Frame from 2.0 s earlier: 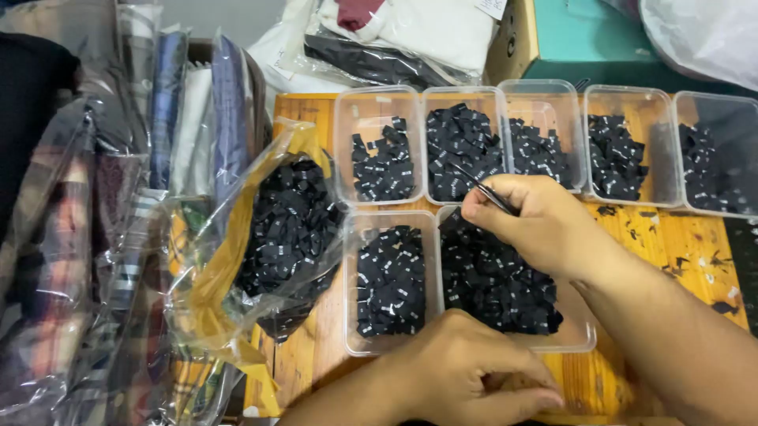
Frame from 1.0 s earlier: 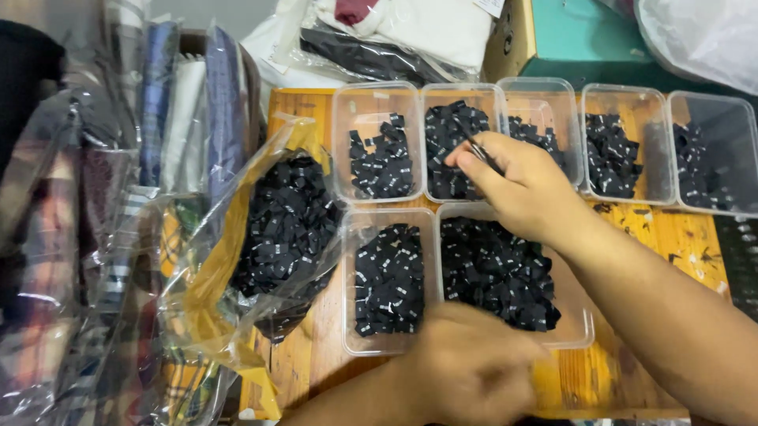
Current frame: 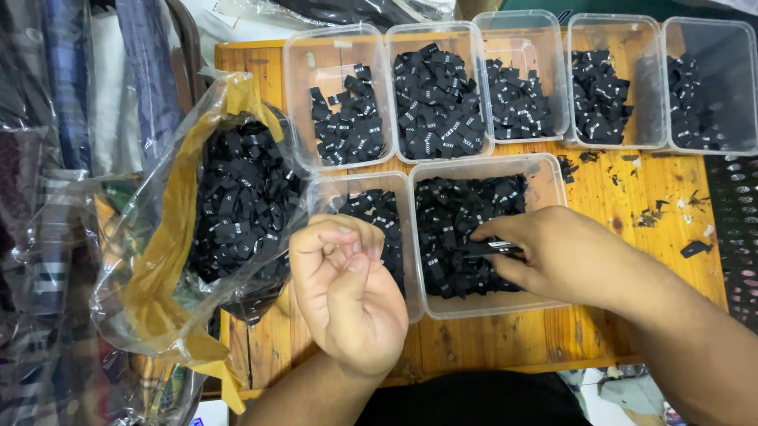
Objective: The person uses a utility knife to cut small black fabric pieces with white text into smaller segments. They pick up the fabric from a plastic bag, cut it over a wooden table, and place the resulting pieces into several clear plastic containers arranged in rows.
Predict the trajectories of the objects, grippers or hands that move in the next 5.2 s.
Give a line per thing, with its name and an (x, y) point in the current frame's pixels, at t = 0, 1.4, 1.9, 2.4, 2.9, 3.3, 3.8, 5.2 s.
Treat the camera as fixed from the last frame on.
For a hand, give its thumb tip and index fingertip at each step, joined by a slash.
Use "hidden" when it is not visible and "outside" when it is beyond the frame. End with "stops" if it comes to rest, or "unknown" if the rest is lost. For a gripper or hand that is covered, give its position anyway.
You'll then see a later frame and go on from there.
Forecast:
small metal thread snips: (500, 246) (525, 233) (494, 255) (491, 256) (494, 258) (495, 260) (493, 259) (528, 249)
small black fabric label: hidden (475, 236) (464, 248) (461, 249) (463, 250) (465, 253) (468, 254) (479, 244)
left hand: (360, 263)/(350, 246) (467, 242)/(473, 234) (462, 252)/(465, 246) (461, 255)/(462, 249) (463, 257)/(465, 251) (465, 260)/(469, 255) (469, 263)/(467, 256) (470, 256)/(474, 231)
right hand: (493, 262)/(476, 236) (541, 243)/(520, 266) (494, 271)/(477, 263) (487, 272)/(480, 268) (489, 277)/(480, 269) (493, 277)/(483, 273) (495, 274)/(486, 277) (492, 269)/(493, 259)

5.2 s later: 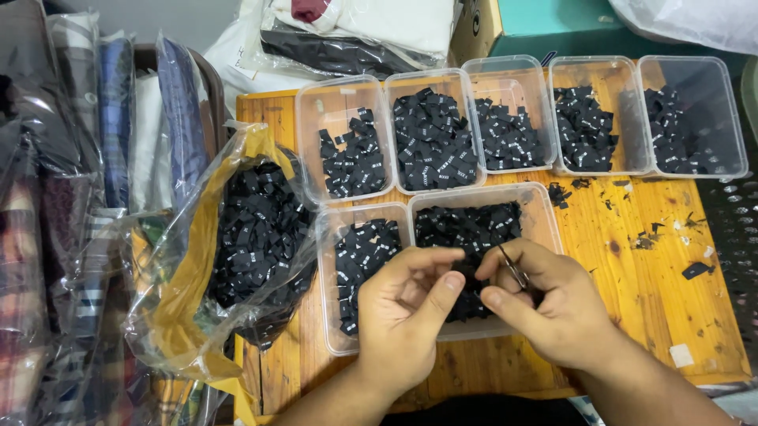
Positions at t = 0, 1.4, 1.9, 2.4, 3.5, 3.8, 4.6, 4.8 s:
small metal thread snips: (516, 271) (521, 267) (500, 283) (482, 289) stops
small black fabric label: (465, 266) (465, 267) (457, 268) (452, 276) stops
left hand: (458, 278)/(461, 255) (457, 278)/(450, 270) (451, 273)/(439, 270) (447, 282)/(428, 268) stops
right hand: (484, 291)/(485, 281) (535, 279)/(493, 272) (492, 299)/(480, 276) (479, 303)/(478, 308) (476, 298)/(475, 303) (475, 300)/(473, 299) (474, 298)/(478, 304) (475, 297)/(482, 306)

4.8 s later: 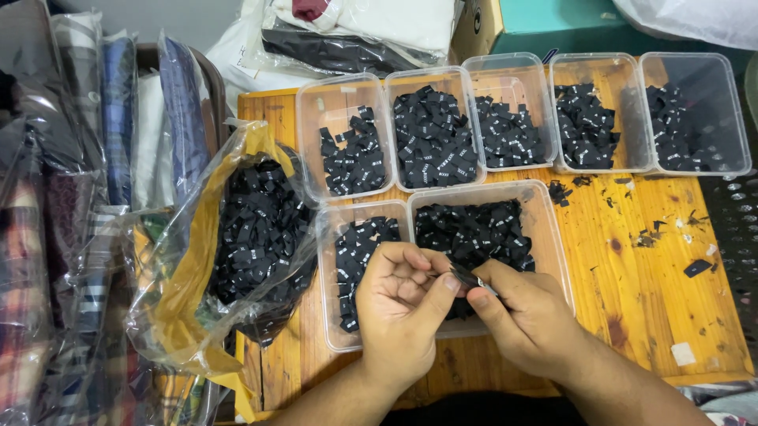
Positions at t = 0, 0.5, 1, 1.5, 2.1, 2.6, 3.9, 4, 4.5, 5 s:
small metal thread snips: (482, 284) (481, 275) (519, 267) (522, 271) (520, 252) (517, 166) (517, 244) (511, 259) (471, 258) (550, 223)
small black fabric label: (455, 273) (457, 272) (474, 275) (482, 281) (487, 269) (488, 159) hidden hidden hidden hidden
left hand: (451, 279)/(425, 270) (451, 278)/(424, 271) (465, 282)/(446, 277) (482, 286)/(462, 278) (391, 272)/(384, 260) (368, 286)/(357, 260) (384, 276)/(376, 271) (384, 278)/(376, 273) (389, 281)/(382, 273) (403, 271)/(398, 269)
right hand: (474, 294)/(482, 303) (484, 287)/(478, 296) (497, 279)/(493, 275) (493, 280)/(493, 288) (490, 268)/(497, 283) (491, 173)/(488, 160) (504, 264)/(502, 234) (490, 274)/(499, 254) (481, 282)/(461, 245) (526, 240)/(554, 242)

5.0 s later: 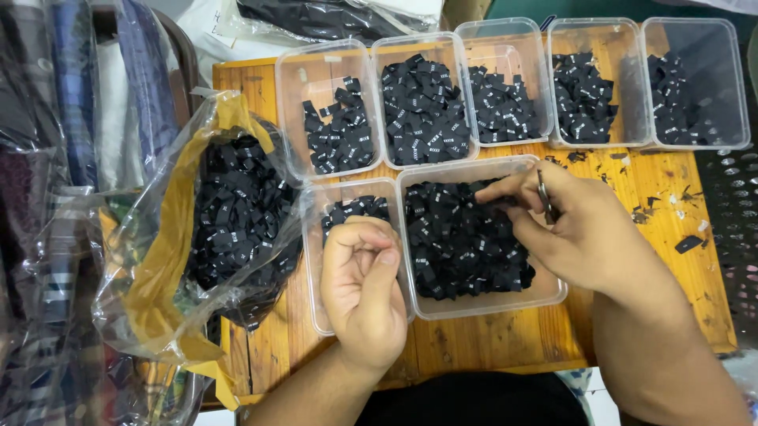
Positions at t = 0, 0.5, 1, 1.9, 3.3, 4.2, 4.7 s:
small metal thread snips: (545, 198) (536, 197) (530, 186) (582, 269) (478, 256) (527, 227) (550, 213)
small black fabric label: hidden hidden hidden hidden hidden (458, 245) (483, 231)
left hand: (389, 251)/(384, 249) (391, 251)/(385, 249) (401, 251)/(398, 248) (506, 337)/(529, 290) (372, 247)/(382, 234) (460, 252)/(458, 224) (469, 254)/(469, 239)
right hand: (520, 216)/(549, 217) (501, 225)/(502, 212) (524, 211)/(500, 193) (609, 238)/(557, 165) (493, 266)/(455, 251) (476, 244)/(470, 240) (503, 231)/(497, 224)

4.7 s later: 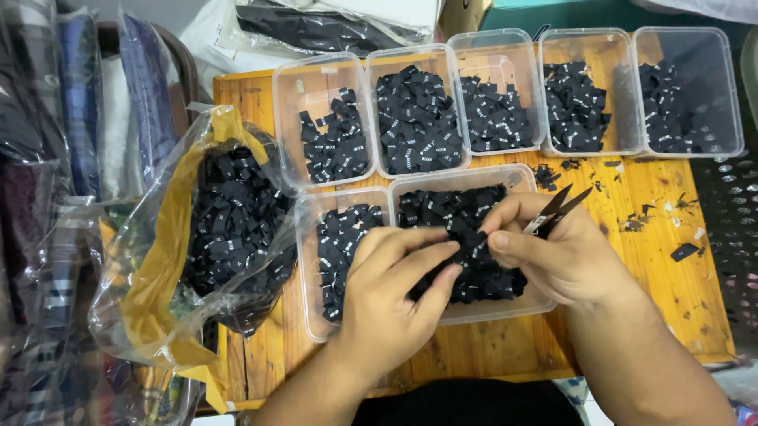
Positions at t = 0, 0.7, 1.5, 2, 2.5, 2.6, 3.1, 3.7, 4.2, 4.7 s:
small metal thread snips: (539, 222) (513, 244) (487, 239) (479, 255) (474, 262) (473, 263) (473, 263) (480, 260) (475, 262) (472, 262)
small black fabric label: (471, 240) (451, 259) (429, 241) (423, 244) (424, 253) stops
left hand: (456, 263)/(456, 248) (441, 264)/(441, 255) (423, 249)/(426, 234) (415, 252)/(415, 247) (422, 260)/(418, 256) stops
right hand: (493, 240)/(487, 232) (469, 258)/(456, 259) (495, 257)/(480, 230) (482, 269)/(479, 247) (473, 279)/(470, 253) (472, 279)/(469, 254) (474, 280)/(471, 254) (481, 273)/(479, 254) (478, 280)/(475, 255) (472, 279)/(470, 253)

